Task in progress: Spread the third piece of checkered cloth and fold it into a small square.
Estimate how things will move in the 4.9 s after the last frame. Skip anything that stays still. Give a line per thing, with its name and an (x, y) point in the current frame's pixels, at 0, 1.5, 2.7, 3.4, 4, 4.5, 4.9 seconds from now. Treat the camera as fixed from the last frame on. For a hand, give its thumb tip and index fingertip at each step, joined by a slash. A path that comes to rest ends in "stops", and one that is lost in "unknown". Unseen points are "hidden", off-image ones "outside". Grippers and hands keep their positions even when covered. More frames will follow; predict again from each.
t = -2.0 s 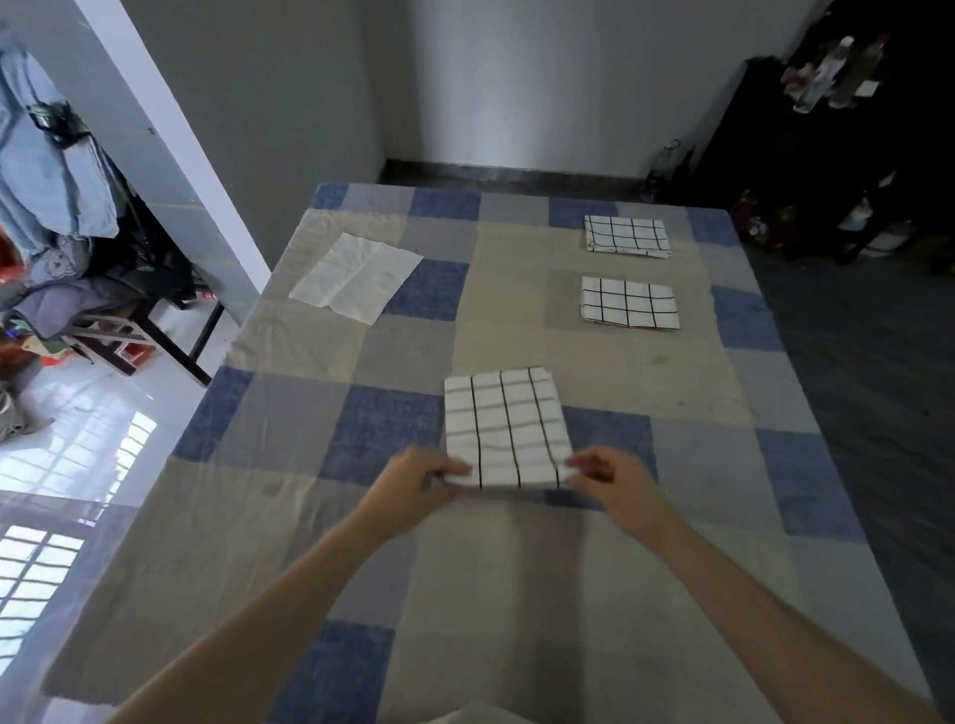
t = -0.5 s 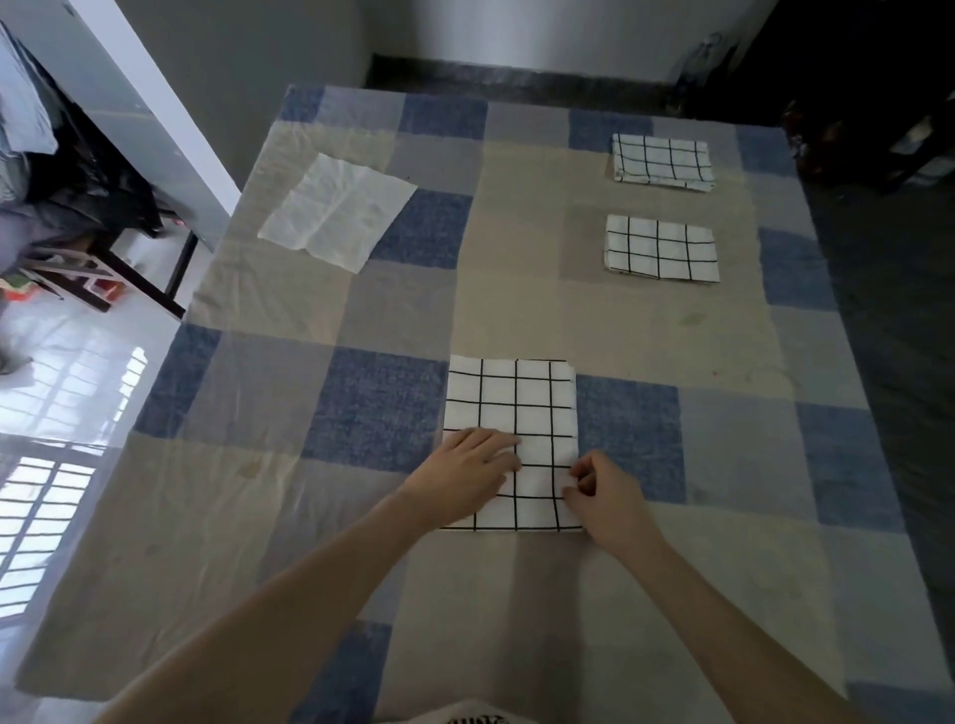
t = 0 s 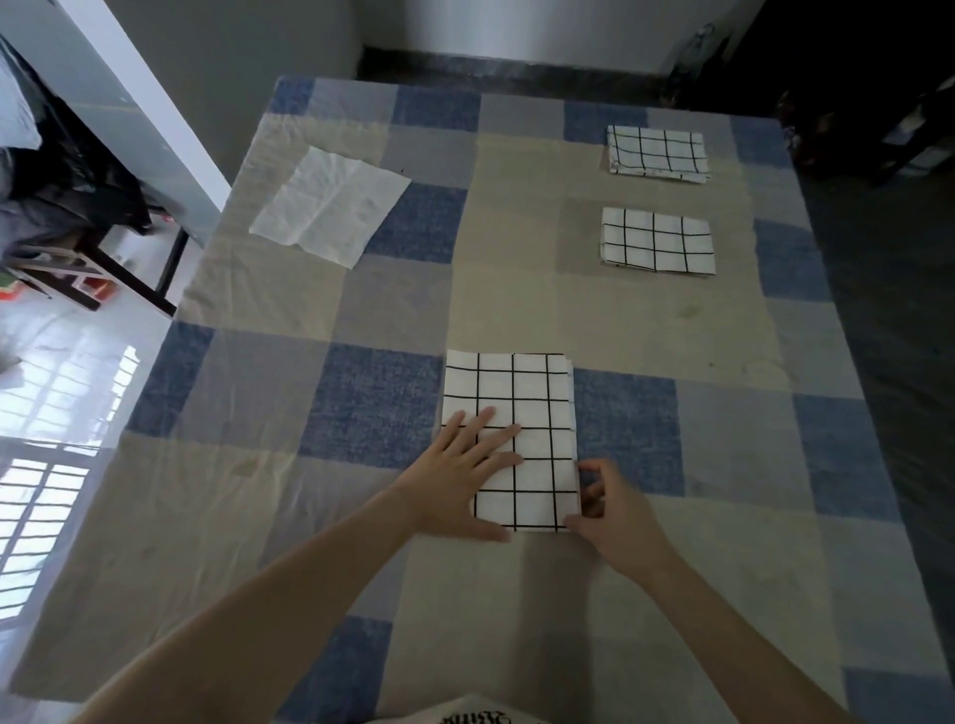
white cloth with black grid pattern: (510, 439) (507, 436) (509, 434) (508, 439) (511, 442) (509, 439) (534, 460)
left hand: (512, 533)/(517, 451) (513, 525)/(521, 437) (507, 432)/(518, 386) (461, 429)/(439, 410) (452, 446)/(435, 432) (459, 444)/(436, 421) (460, 432)/(473, 441)
right hand: (561, 519)/(573, 473) (532, 424)/(550, 381) (505, 464)/(527, 414) (537, 461)/(567, 419) (547, 444)/(560, 451) (546, 431)/(539, 420) (584, 446)/(585, 454)

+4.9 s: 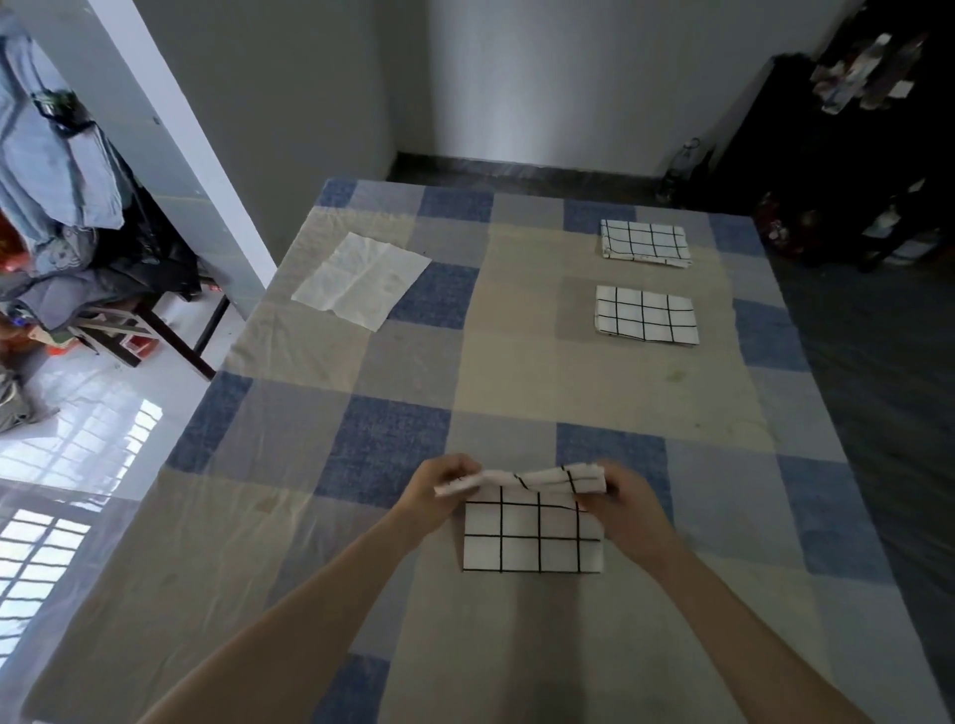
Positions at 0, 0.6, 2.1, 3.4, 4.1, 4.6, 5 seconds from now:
white cloth with black grid pattern: (530, 505) (532, 530) (527, 507) (526, 526) (611, 501) (663, 430) (675, 406)
left hand: (463, 477)/(475, 486) (458, 502)/(487, 497) (523, 542)/(510, 481) (493, 552)/(482, 479) (531, 470)/(528, 472) (582, 432)/(580, 409) (598, 417)/(620, 410)
right hand: (575, 491)/(576, 499) (604, 497)/(604, 498) (523, 515)/(523, 474) (546, 508)/(552, 487) (639, 471)/(637, 473) (688, 449)/(698, 445) (706, 418)/(715, 407)

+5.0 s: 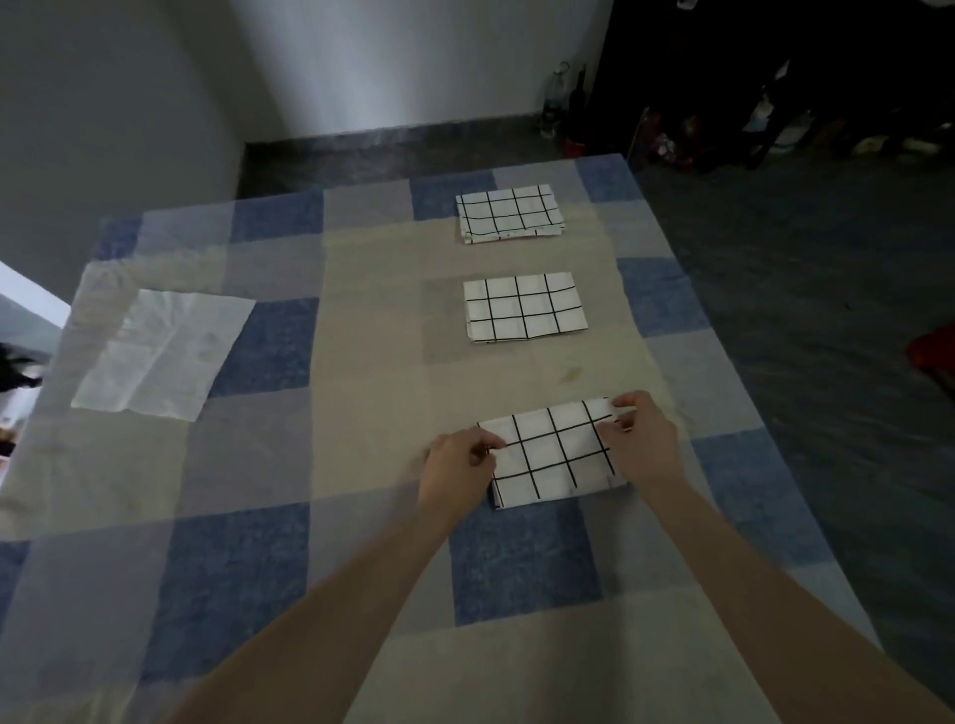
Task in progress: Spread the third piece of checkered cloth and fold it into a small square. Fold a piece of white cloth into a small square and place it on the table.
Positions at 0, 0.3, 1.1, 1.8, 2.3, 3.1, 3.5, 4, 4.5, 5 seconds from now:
left hand: (486, 459)/(507, 445) (507, 454)/(515, 439) (395, 540)/(401, 516) outside unknown
right hand: (607, 424)/(615, 406) (619, 427)/(632, 396) (517, 505)/(532, 473) outside outside outside outside outside (34, 447)/(71, 444) (140, 416)/(165, 418)

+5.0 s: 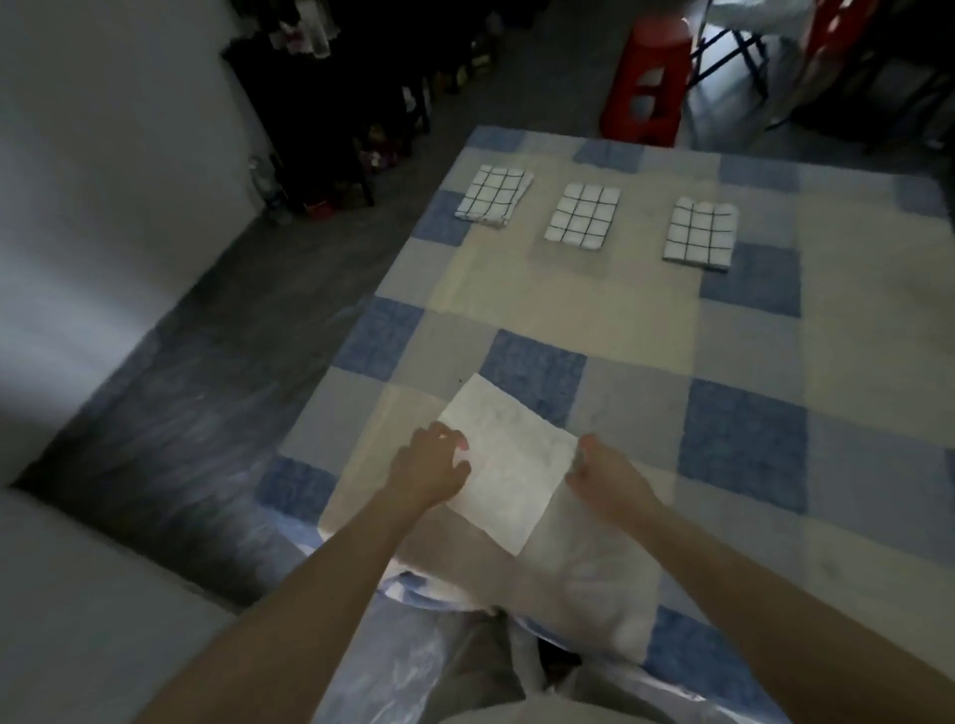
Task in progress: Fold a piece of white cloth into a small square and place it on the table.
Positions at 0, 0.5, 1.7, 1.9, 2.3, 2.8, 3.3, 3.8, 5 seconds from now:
plain white cloth: (501, 461) (491, 465) (547, 438) (551, 433) (554, 432) (555, 432) (555, 429) (519, 415) (520, 412)
left hand: (466, 459)/(463, 444) (489, 401)/(475, 381) (484, 428)/(485, 427) (503, 399)/(503, 389) (512, 388)/(512, 380) (533, 463)/(543, 460) (510, 471)/(532, 450) (469, 445)/(484, 431) (485, 463)/(508, 444)
right hand: (577, 468)/(582, 456) (557, 447)/(560, 444) (593, 483)/(596, 489) (613, 458)/(619, 468) (622, 444)/(631, 457) (604, 435)/(625, 433) (607, 428)/(629, 418) (511, 381)/(533, 361) (539, 426)/(552, 433)

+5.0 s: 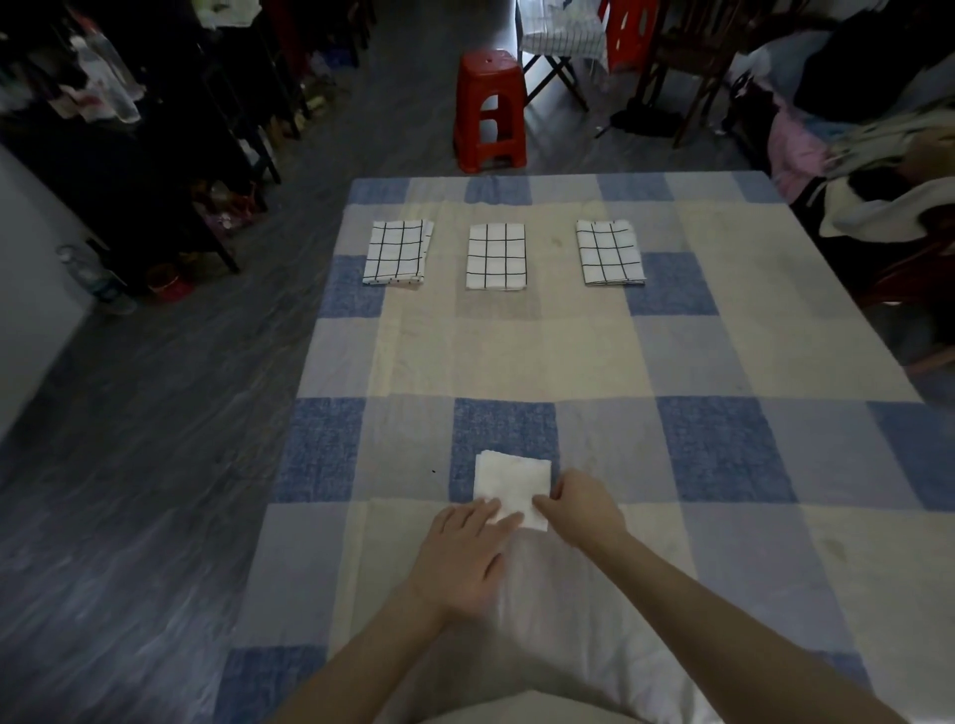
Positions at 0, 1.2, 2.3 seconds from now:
plain white cloth: (512, 488) (739, 410) (716, 253)
left hand: (499, 565)/(513, 530) (700, 426)/(689, 376) (712, 396)/(689, 337)
right hand: (539, 499)/(553, 502) (776, 410)/(777, 415) (736, 259)/(747, 238)

